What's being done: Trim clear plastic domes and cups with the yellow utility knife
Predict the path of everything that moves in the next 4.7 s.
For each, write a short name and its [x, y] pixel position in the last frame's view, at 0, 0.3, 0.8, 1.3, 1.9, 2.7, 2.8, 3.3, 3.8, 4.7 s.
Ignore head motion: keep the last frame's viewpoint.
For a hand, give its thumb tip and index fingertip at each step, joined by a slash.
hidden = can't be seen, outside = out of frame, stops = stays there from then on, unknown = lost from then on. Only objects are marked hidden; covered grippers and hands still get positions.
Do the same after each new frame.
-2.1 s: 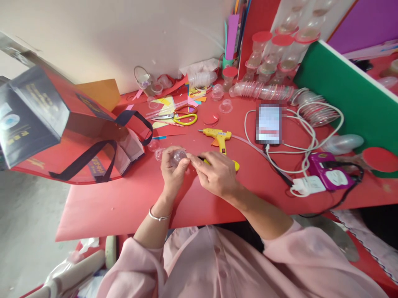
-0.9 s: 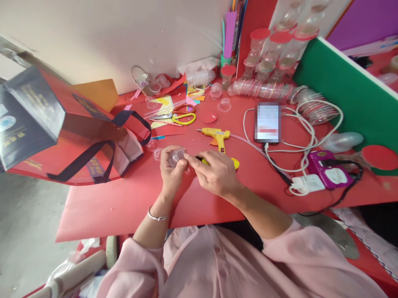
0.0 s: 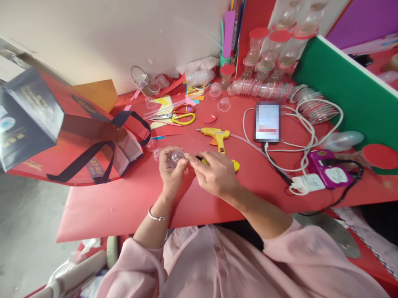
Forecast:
left hand: [186, 160]/[177, 152] [186, 160]/[177, 151] [184, 164]/[178, 151] stops

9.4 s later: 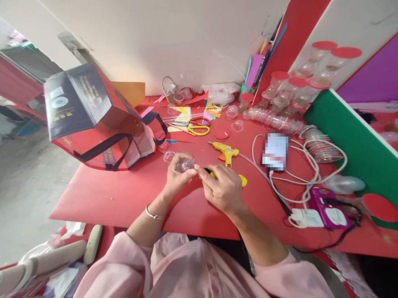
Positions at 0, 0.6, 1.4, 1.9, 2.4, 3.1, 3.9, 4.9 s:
clear plastic dome: [185, 165] [183, 164] [175, 159] [187, 163] [185, 159] [194, 160] [187, 161] [188, 153]
yellow utility knife: [218, 175] [219, 174] [226, 167] [224, 163] [226, 165] [230, 155] [215, 152] [218, 150]
left hand: [197, 171]/[191, 161] [193, 168]/[188, 158] [186, 156]/[181, 155] [197, 166]/[191, 160] [181, 151]/[184, 152] [186, 145]/[197, 149] [179, 147]/[191, 149] [184, 153]/[184, 145]
right hand: [205, 175]/[196, 166] [205, 175]/[195, 167] [215, 165]/[206, 155] [215, 165]/[209, 153] [213, 164]/[208, 152] [216, 152]/[212, 138] [188, 157]/[190, 155] [199, 150]/[198, 146]

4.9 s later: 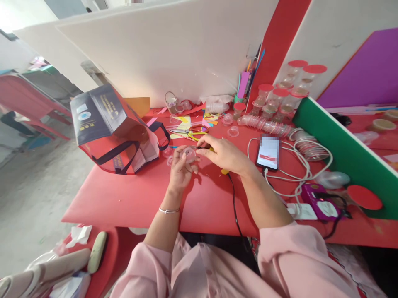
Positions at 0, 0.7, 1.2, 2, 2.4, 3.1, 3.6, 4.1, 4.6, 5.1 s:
clear plastic dome: [189, 155] [192, 164] [193, 162] [188, 164] [190, 164] [186, 159] [193, 156] [197, 160] stops
yellow utility knife: [215, 151] [217, 147] [218, 149] [217, 149] [214, 151] [214, 151] [214, 152] [225, 162] [229, 169] [225, 170]
left hand: [186, 154]/[186, 148] [191, 154]/[193, 157] [200, 158]/[198, 166] [194, 154]/[195, 162] [189, 153]/[193, 160] [197, 159]/[190, 155] [195, 157]/[193, 150] [204, 166]/[199, 152] stops
right hand: [198, 151]/[198, 148] [199, 147]/[196, 142] [199, 150]/[197, 145] [205, 151]/[195, 143] [201, 152]/[193, 143] [202, 151]/[194, 143] [203, 149]/[194, 141] [215, 161]/[208, 151] [217, 169]/[210, 160] [214, 172]/[207, 162]

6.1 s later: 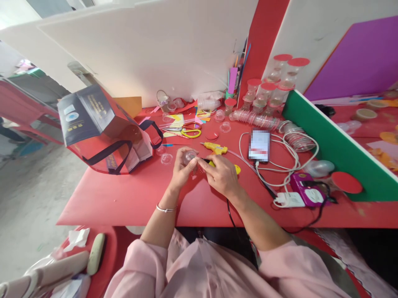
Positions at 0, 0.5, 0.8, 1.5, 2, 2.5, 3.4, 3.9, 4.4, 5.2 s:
right hand: [207, 167]/[195, 159] [208, 167]/[195, 158] [208, 167]/[196, 159] [208, 166]/[197, 157] [207, 167]/[195, 159] [207, 167]/[195, 160] [207, 167]/[195, 160] [207, 168]/[195, 158] [211, 164]/[201, 153] [207, 166]/[197, 157]

